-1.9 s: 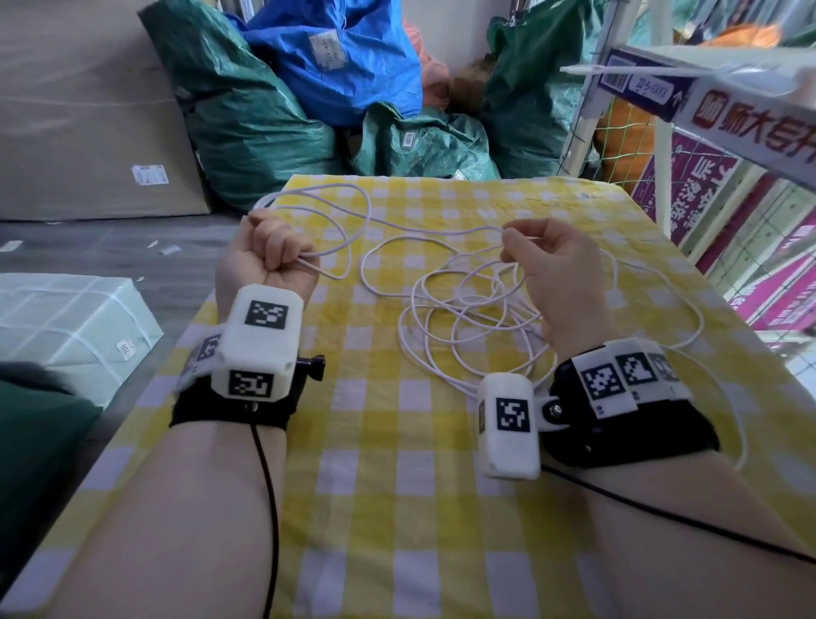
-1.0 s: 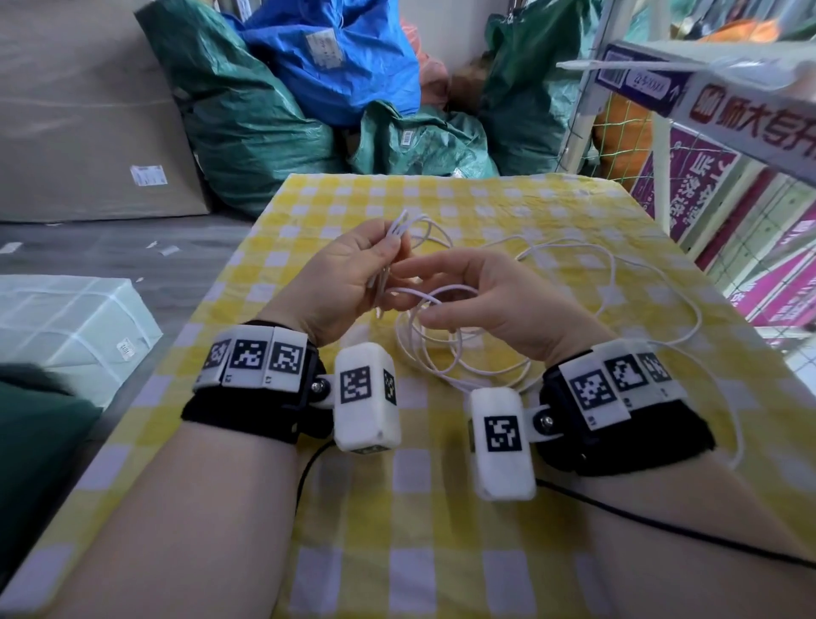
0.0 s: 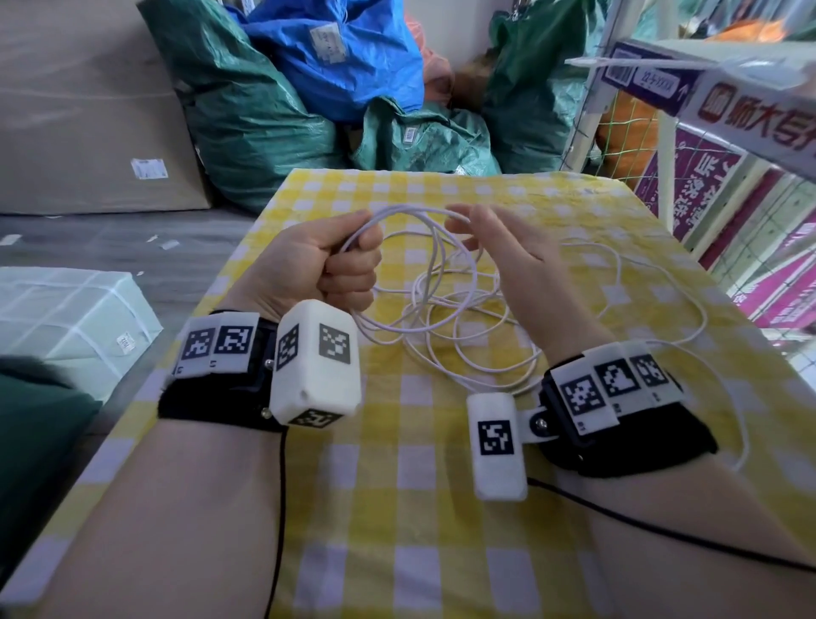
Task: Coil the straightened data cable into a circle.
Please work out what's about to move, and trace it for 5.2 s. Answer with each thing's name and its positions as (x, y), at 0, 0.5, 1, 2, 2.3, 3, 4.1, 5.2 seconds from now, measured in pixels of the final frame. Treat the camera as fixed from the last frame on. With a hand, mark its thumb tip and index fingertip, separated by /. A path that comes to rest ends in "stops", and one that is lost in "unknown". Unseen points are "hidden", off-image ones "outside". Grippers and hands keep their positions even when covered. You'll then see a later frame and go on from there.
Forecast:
white data cable: (418, 278) (429, 281) (428, 271) (440, 295) (439, 305) (433, 289) (432, 305) (429, 284)
left hand: (372, 215)/(368, 246) (384, 211)/(356, 251) (374, 212)/(380, 238) (400, 235)/(403, 266) (413, 238)/(426, 286) (397, 228)/(410, 254) (401, 217)/(409, 258) (388, 218)/(400, 243)
right hand: (471, 207)/(443, 212) (444, 239)/(441, 269) (472, 213)/(463, 239) (463, 230)/(475, 266) (452, 232)/(465, 273) (465, 212)/(465, 252) (439, 231)/(446, 267) (456, 219)/(460, 254)

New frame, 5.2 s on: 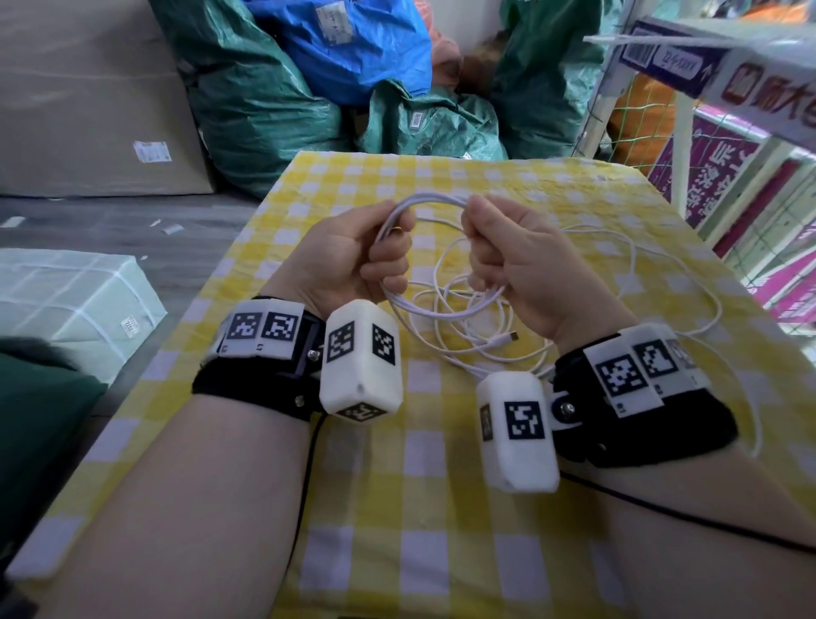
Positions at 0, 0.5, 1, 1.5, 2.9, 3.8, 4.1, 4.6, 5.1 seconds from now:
white data cable: (440, 268) (440, 295) (435, 276) (438, 292) (428, 281) (425, 281) (424, 276) (418, 257) (390, 232)
left hand: (399, 200)/(411, 225) (419, 214)/(423, 253) (399, 197)/(397, 233) (412, 197)/(409, 244) (396, 189)/(394, 232) (396, 191)/(394, 234) (391, 186)/(393, 228) (366, 179)/(373, 216) (305, 181)/(326, 206)
right hand: (469, 201)/(473, 237) (445, 227)/(453, 263) (468, 194)/(460, 245) (446, 211)/(453, 258) (431, 229)/(433, 279) (433, 230)/(436, 272) (430, 239)/(440, 281) (467, 204)/(444, 262) (500, 188)/(484, 233)

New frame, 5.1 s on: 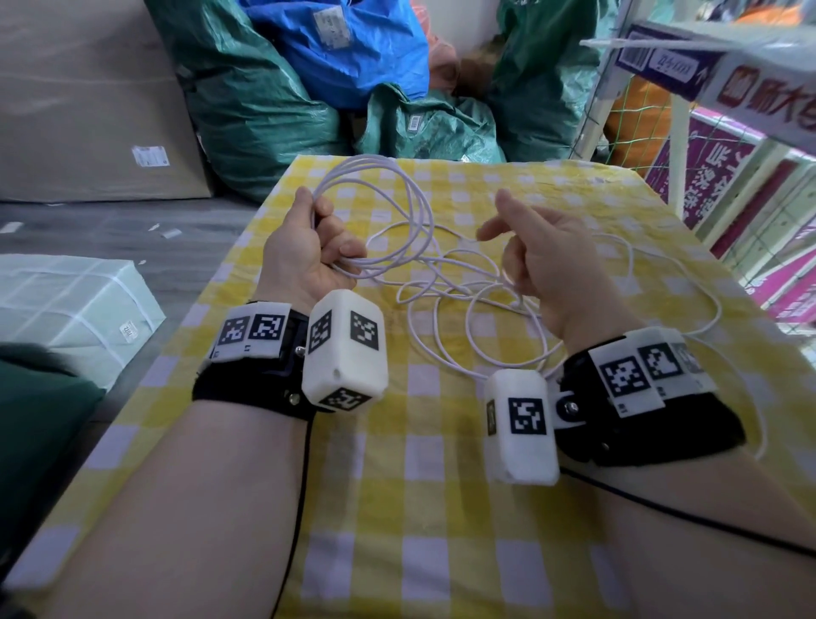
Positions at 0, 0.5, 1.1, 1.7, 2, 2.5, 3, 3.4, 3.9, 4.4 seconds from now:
white data cable: (389, 236) (382, 232) (376, 228) (375, 230) (380, 232) (423, 278) (435, 283) (456, 281) (468, 215) (472, 195)
left hand: (304, 186)/(325, 211) (290, 193)/(316, 213) (283, 196)/(309, 214) (283, 197)/(307, 215) (292, 194)/(312, 215) (378, 211)/(385, 243) (406, 202)/(408, 239) (432, 213)/(440, 239) (439, 133)/(448, 171) (415, 90)/(425, 142)
right hand: (498, 191)/(483, 237) (469, 214)/(454, 258) (449, 247)/(436, 293) (450, 254)/(439, 279) (458, 243)/(447, 255) (466, 250)/(474, 210) (462, 230)/(448, 220) (464, 214)/(451, 207) (466, 214)/(469, 242) (504, 140)/(516, 188)

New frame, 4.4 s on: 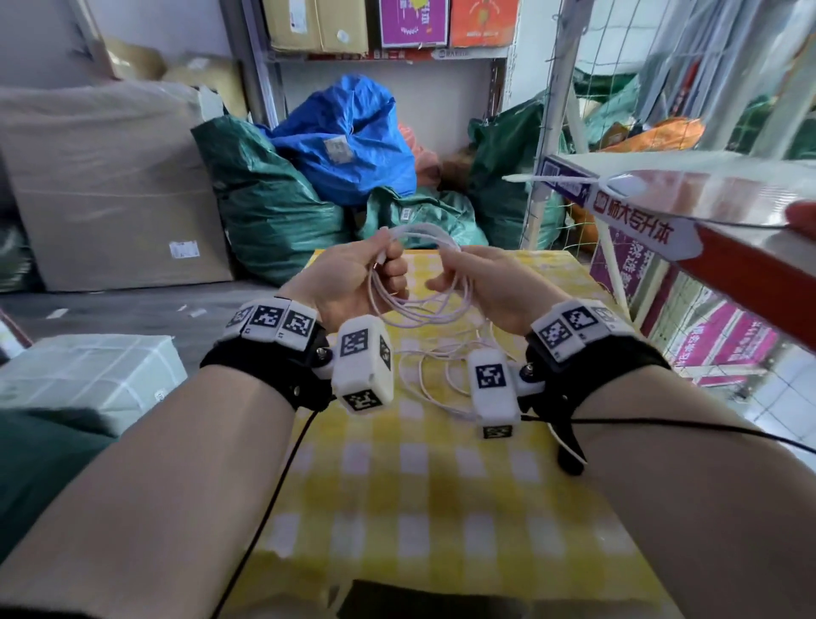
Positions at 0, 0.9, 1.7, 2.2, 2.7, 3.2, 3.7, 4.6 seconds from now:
white data cable: (422, 278) (371, 250) (417, 239) (401, 261) (404, 212) (422, 219) (433, 237) (513, 237)
left hand: (390, 230)/(394, 256) (324, 157)/(301, 201) (356, 168)/(370, 202) (368, 154)/(363, 203) (328, 113)/(330, 154) (353, 180)/(366, 220) (364, 235)/(411, 233) (363, 325)/(351, 350)
right hand: (438, 250)/(443, 274) (534, 286)/(513, 288) (456, 96)/(439, 182) (401, 151)/(436, 211) (404, 221)/(406, 276) (461, 170)/(465, 214) (446, 171)/(491, 196) (533, 167)/(549, 199)

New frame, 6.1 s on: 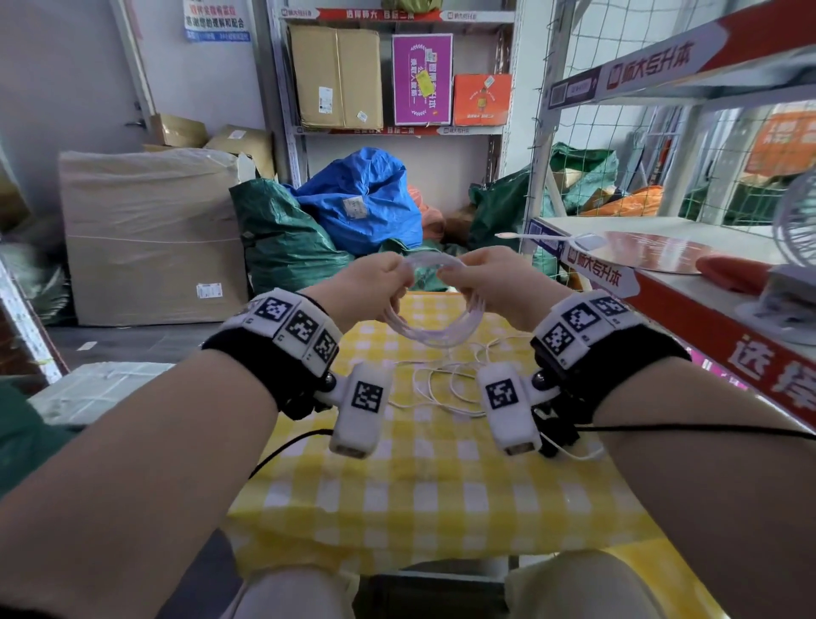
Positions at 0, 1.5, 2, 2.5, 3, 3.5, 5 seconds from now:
white data cable: (433, 304) (426, 264) (434, 280) (420, 318) (415, 281) (407, 311) (318, 252)
left hand: (411, 263)/(412, 287) (385, 254)/(390, 248) (414, 317)/(423, 301) (421, 254)/(419, 275) (380, 220)/(381, 250) (434, 261)/(433, 291) (290, 186)/(284, 226)
right hand: (441, 282)/(444, 283) (448, 245)/(440, 276) (451, 248)/(456, 267) (411, 272)/(428, 278) (428, 264)/(426, 277) (411, 278)/(420, 298) (452, 330)/(457, 347)

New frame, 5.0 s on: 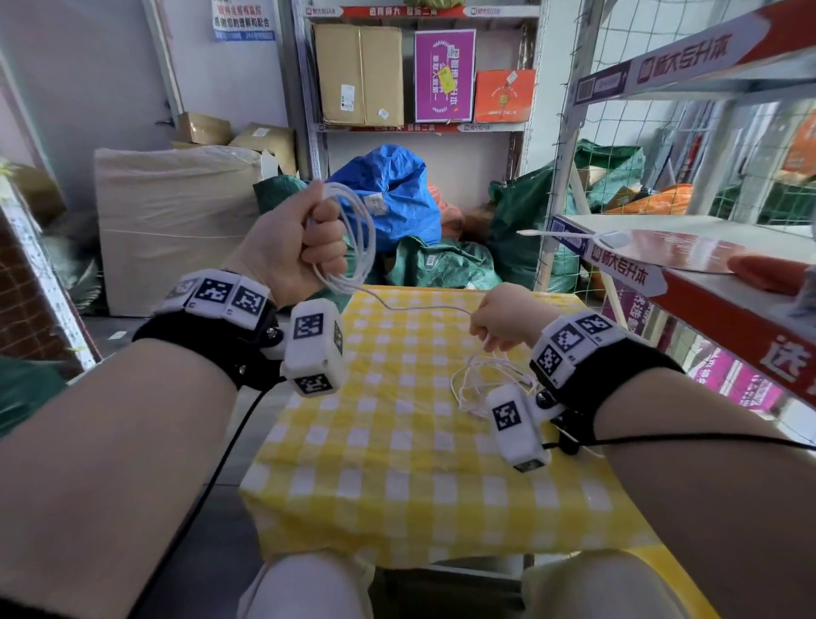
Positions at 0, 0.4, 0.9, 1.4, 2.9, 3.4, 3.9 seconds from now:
white data cable: (347, 245) (387, 290) (393, 283) (392, 271) (307, 256) (333, 280) (378, 299)
left hand: (322, 180)/(317, 218) (395, 243)/(388, 278) (402, 238)/(417, 269) (373, 213)/(373, 247) (255, 211)/(262, 230) (323, 228)/(324, 249) (377, 256)/(396, 278)
right hand: (475, 325)/(480, 342) (462, 278)/(456, 281) (406, 260)/(396, 248) (418, 266)/(426, 266) (449, 325)/(456, 349) (472, 299)/(465, 306) (386, 283)/(386, 281)

